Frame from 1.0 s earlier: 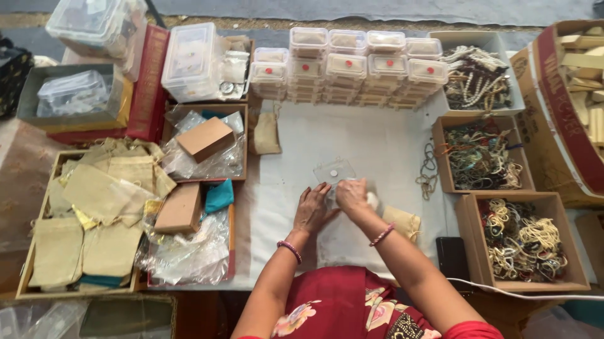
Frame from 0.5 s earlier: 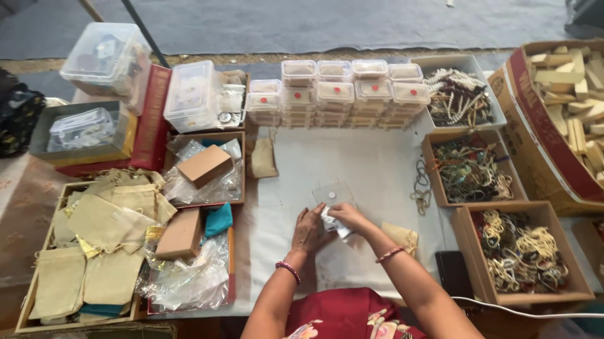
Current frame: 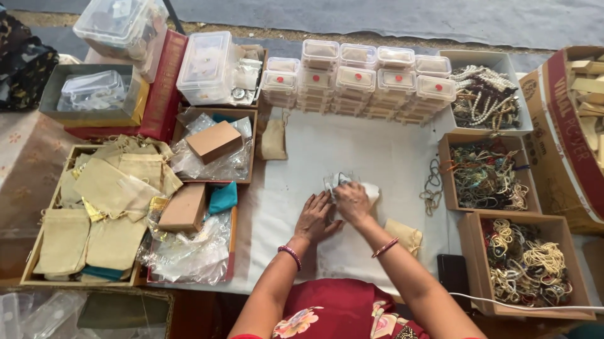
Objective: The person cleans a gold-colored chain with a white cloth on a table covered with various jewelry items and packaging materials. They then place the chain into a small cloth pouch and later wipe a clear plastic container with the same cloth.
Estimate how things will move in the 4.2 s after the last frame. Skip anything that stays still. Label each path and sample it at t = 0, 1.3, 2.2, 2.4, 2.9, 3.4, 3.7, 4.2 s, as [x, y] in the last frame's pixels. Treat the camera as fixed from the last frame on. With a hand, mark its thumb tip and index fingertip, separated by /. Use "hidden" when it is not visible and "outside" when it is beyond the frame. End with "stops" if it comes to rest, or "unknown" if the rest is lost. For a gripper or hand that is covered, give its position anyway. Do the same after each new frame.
white cloth: [366, 192] [404, 168] [412, 173] stops
small beige cloth pouch: [404, 235] [404, 235] [360, 199] [355, 201] [354, 201] [351, 201] [354, 202] [358, 208]
small clear plastic container with red dot: [339, 187] [351, 194] stops
left hand: [340, 221]/[331, 203] [339, 219]/[332, 200] [355, 203]/[353, 195] [355, 210]/[355, 206] [353, 204]/[350, 203] [353, 201]/[350, 200] [356, 208]/[355, 201] [357, 211]/[354, 206]
right hand: [340, 193]/[338, 190] [402, 189]/[409, 168] [365, 210]/[365, 201] [368, 209]/[365, 204] [365, 205]/[373, 201] [356, 209]/[355, 204] [359, 207]/[370, 192] [363, 212]/[363, 203]

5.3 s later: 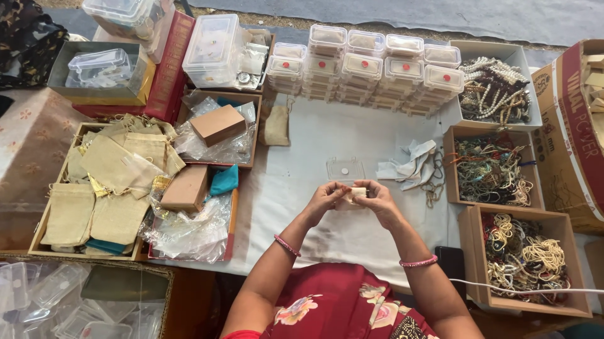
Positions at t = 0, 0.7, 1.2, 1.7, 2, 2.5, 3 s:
small beige cloth pouch: [353, 195] [347, 190] [348, 194] [349, 189] [348, 189] [347, 178] [343, 143]
small clear plastic container with red dot: [345, 180] [345, 180] [346, 176] [349, 180] [348, 182] [346, 174] [342, 142]
left hand: [345, 188]/[348, 191] [341, 193]/[342, 189] [342, 192]/[340, 186] [344, 191]/[327, 161] [341, 215]/[343, 186] [335, 191]/[341, 176] [337, 195]/[333, 169]
right hand: [356, 197]/[355, 185] [356, 197]/[348, 190] [353, 187]/[361, 177] [356, 192]/[368, 164] [357, 210]/[359, 191] [352, 196]/[357, 180] [349, 156]/[351, 140]

